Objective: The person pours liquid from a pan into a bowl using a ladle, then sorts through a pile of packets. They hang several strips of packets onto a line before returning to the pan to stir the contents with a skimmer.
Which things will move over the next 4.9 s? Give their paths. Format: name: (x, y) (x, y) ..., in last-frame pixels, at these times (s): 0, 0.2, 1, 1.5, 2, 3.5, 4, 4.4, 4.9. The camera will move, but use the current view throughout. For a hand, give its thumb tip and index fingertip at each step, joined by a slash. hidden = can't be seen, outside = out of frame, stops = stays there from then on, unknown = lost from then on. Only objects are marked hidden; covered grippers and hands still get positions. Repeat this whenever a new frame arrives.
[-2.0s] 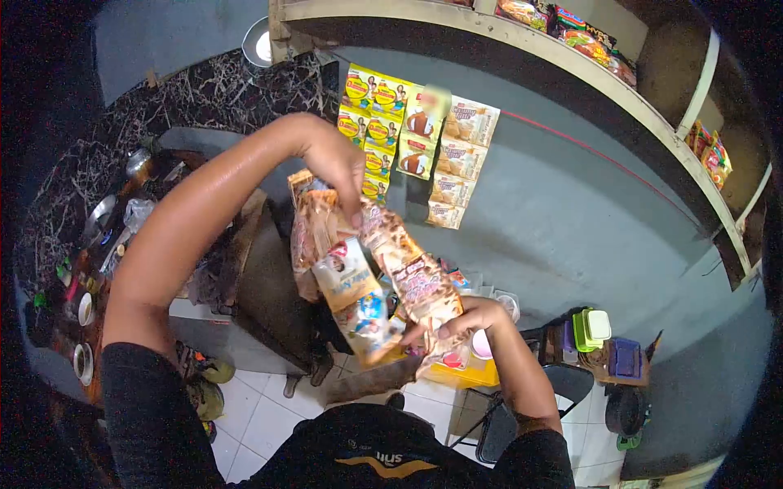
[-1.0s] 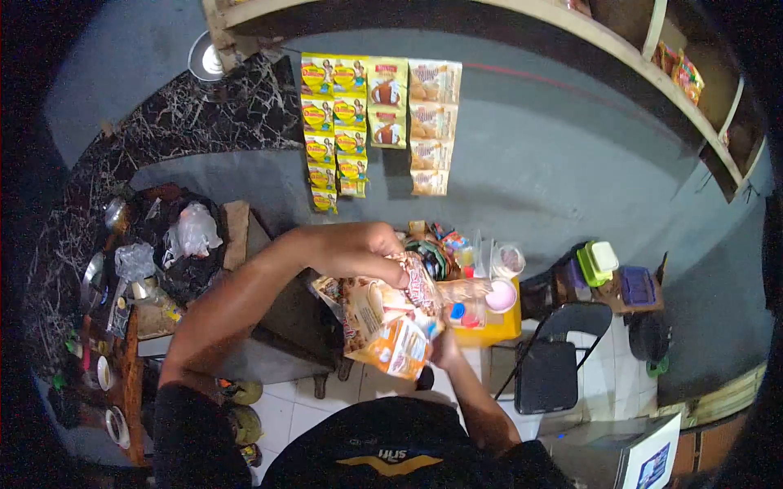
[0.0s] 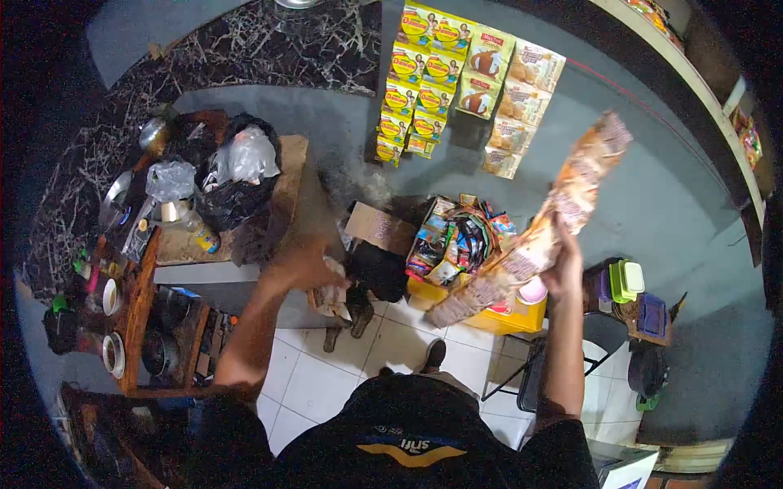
White Koffie sachet strip: (328, 293) (328, 315) (519, 208) (607, 110) (581, 94) (603, 87) stops
long brown Susu Jahe sachet strip: (544, 232) (503, 253) (520, 266) (579, 204) (590, 174) (586, 149) (570, 160) (568, 154) (561, 160)
left hand: (348, 274)/(339, 248) (340, 302)/(330, 283) (506, 203)/(512, 180) (582, 66)/(587, 59) (590, 51)/(575, 51) (620, 79)/(609, 55) (624, 118)/(605, 108) (629, 89)/(627, 85) (615, 122)/(611, 113)
right hand: (561, 217)/(542, 210) (518, 239)/(509, 242) (582, 234)/(578, 222) (650, 160)/(641, 151) (654, 127)/(647, 120) (649, 91)/(641, 86) (636, 80)/(624, 77) (640, 115)/(618, 113) (626, 87)/(626, 91)

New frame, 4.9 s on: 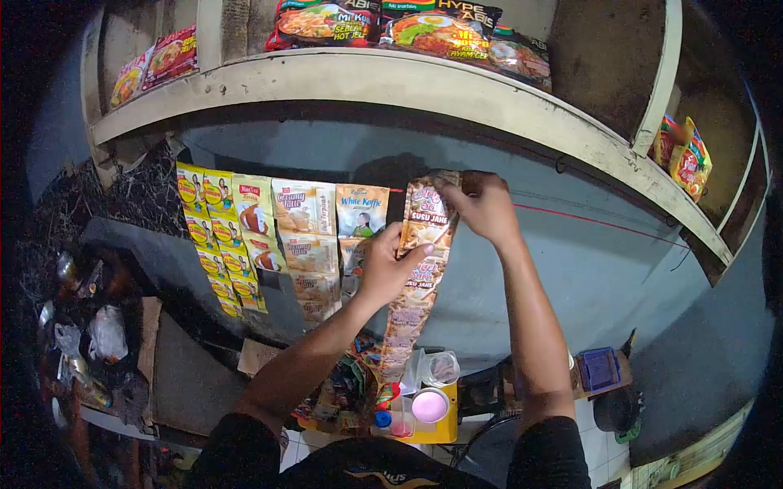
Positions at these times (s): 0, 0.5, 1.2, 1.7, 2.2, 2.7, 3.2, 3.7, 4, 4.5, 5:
long brown Susu Jahe sachet strip: (416, 279) (403, 276) (400, 282) (394, 293) (389, 289) (401, 307) stops
blue Good Day sachet strip: hidden hidden hidden hidden hidden (297, 368) (302, 379) (301, 376) (305, 390) (339, 391) (352, 395)
left hand: (430, 247)/(425, 231) (389, 254)/(380, 243) (359, 264)/(354, 210) (334, 262)/(326, 204) (314, 274)/(303, 218) (294, 402)/(288, 394) (288, 397)/(294, 391) (295, 382)/(288, 378) (302, 395)/(293, 388) (313, 381)/(314, 386) (318, 350)/(314, 346)
right hand: (439, 183)/(449, 185) (427, 212)/(430, 211) (413, 228)/(414, 205) (391, 250)/(396, 206) (375, 262)/(377, 214) (364, 388)/(367, 372) (350, 417)/(351, 408) (337, 411)/(339, 403) (319, 409)/(320, 391) (345, 399)/(344, 396) (359, 403)/(359, 397)

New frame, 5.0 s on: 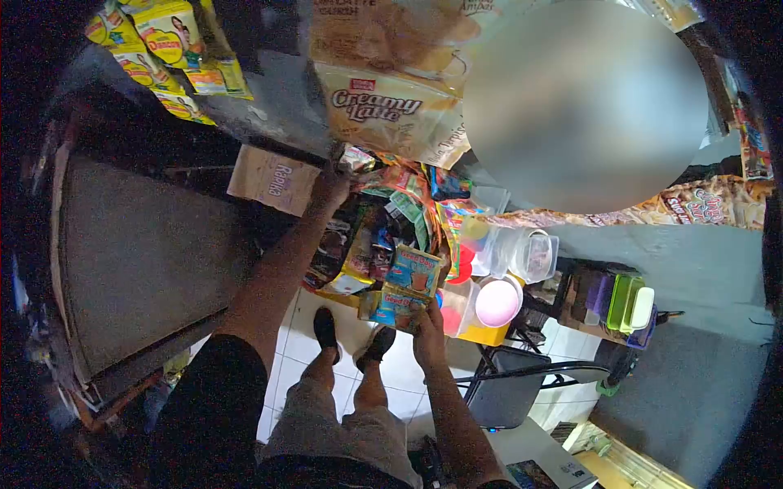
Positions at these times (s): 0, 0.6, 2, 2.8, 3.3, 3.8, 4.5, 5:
blue Good Day sachet strip: (406, 287) (409, 297) (568, 406) (733, 317) hidden hidden (747, 180) hidden
cream Good Day sachet strip: (356, 159) (337, 176) hidden hidden hidden hidden hidden hidden
left hand: (353, 175)/(349, 167) (325, 173)/(322, 167) unknown

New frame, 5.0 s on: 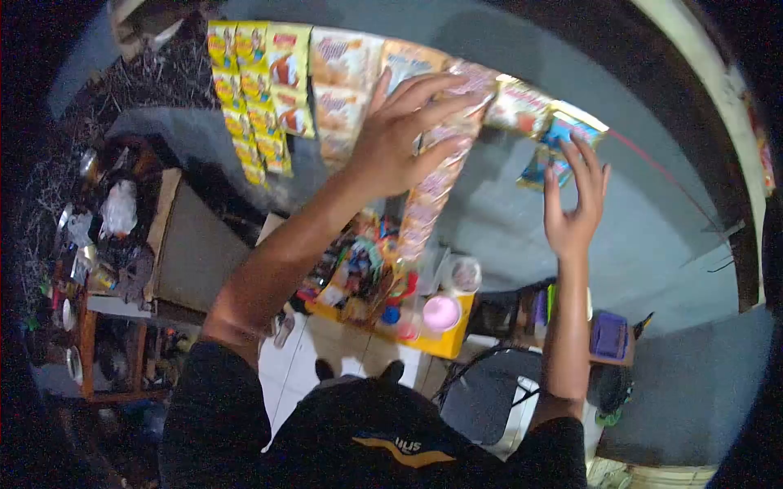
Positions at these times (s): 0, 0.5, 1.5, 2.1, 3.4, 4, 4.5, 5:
green and white sachet strip: hidden (361, 240) (370, 249) (360, 282) (353, 264) (365, 271) (366, 276) (367, 281)
black Chocolatos sachet strip: hidden (324, 259) (324, 259) (324, 259) (328, 253) (338, 267) (339, 261) (418, 301)
left hand: (456, 141)/(473, 100) (304, 298)/(301, 292) (346, 295)/(344, 289) (354, 274)/(353, 274) (323, 255)/(320, 257) (332, 289)/(325, 287) (324, 296)/(314, 279) (315, 277)/(299, 267)
right hand: (547, 176)/(558, 150) (367, 306)/(373, 296) (376, 273)/(379, 267) (372, 291)/(373, 286) (349, 278)/(354, 271) (350, 280)/(349, 273) (356, 268)/(350, 262) (427, 318)/(420, 302)

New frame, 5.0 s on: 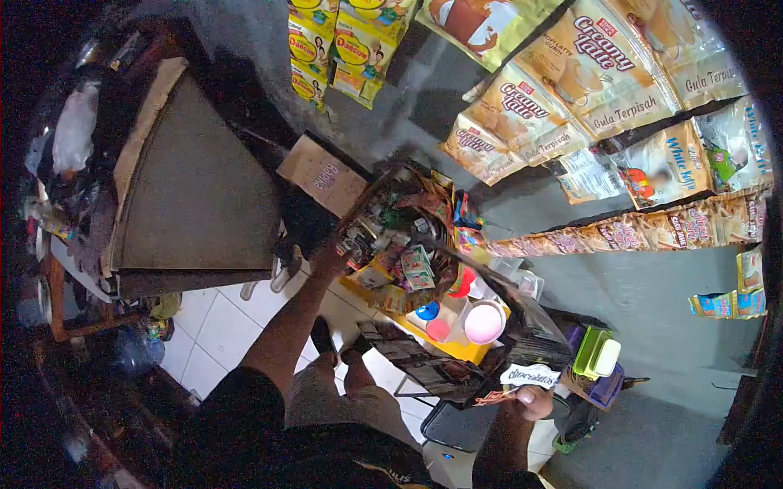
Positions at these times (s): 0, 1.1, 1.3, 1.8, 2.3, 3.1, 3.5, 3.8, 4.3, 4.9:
black Chocolatos sachet strip: (514, 361) (447, 410) (444, 458) (455, 467) (476, 444) (600, 463) (654, 475) (684, 477) (714, 433) (719, 414)
gold ABC coffee sachet strip: (352, 244) outside outside hidden hidden hidden hidden hidden hidden hidden
left hand: (350, 243)/(331, 224) (391, 464)/(382, 438) outside (501, 447)/(478, 424) (594, 483)/(582, 473) outside/(598, 468) unknown
right hand: (527, 398)/(522, 372) (493, 472)/(471, 429) (532, 401)/(456, 390) (544, 480)/(513, 436) (534, 438)/(509, 422) (643, 469)/(634, 445) (682, 481)/(681, 472) unknown

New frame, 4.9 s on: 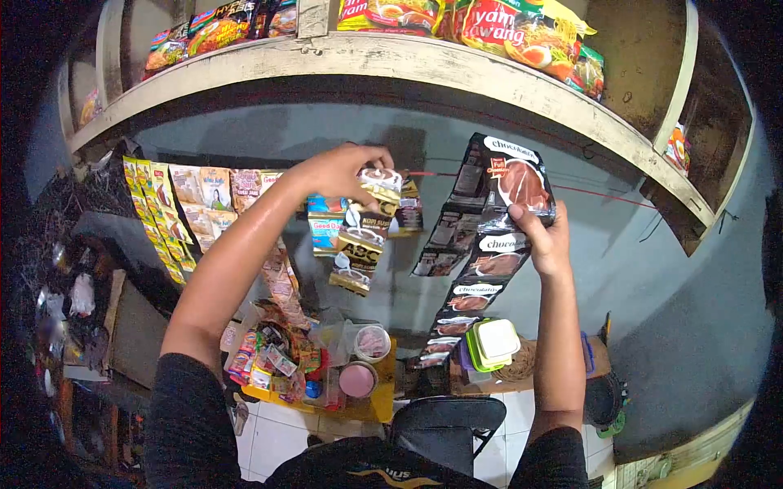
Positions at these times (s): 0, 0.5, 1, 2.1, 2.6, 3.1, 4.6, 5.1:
black Chocolatos sachet strip: (495, 251) (502, 244) (516, 246) (506, 234) (450, 225) (441, 279) (411, 251) (294, 287)
left hand: (381, 199)/(389, 176) (390, 190)/(386, 176) (439, 286)/(455, 276) (413, 154)/(413, 124) (441, 235)/(439, 227) (433, 195)/(433, 188) (369, 195)/(376, 179) (202, 346)/(190, 306)
right hand: (511, 209)/(519, 203) (522, 193)/(524, 179) (541, 210)/(544, 186) (526, 154)/(508, 151) (468, 136)/(468, 152) (455, 186)/(454, 171) (432, 190)/(433, 181) (242, 333)/(236, 285)

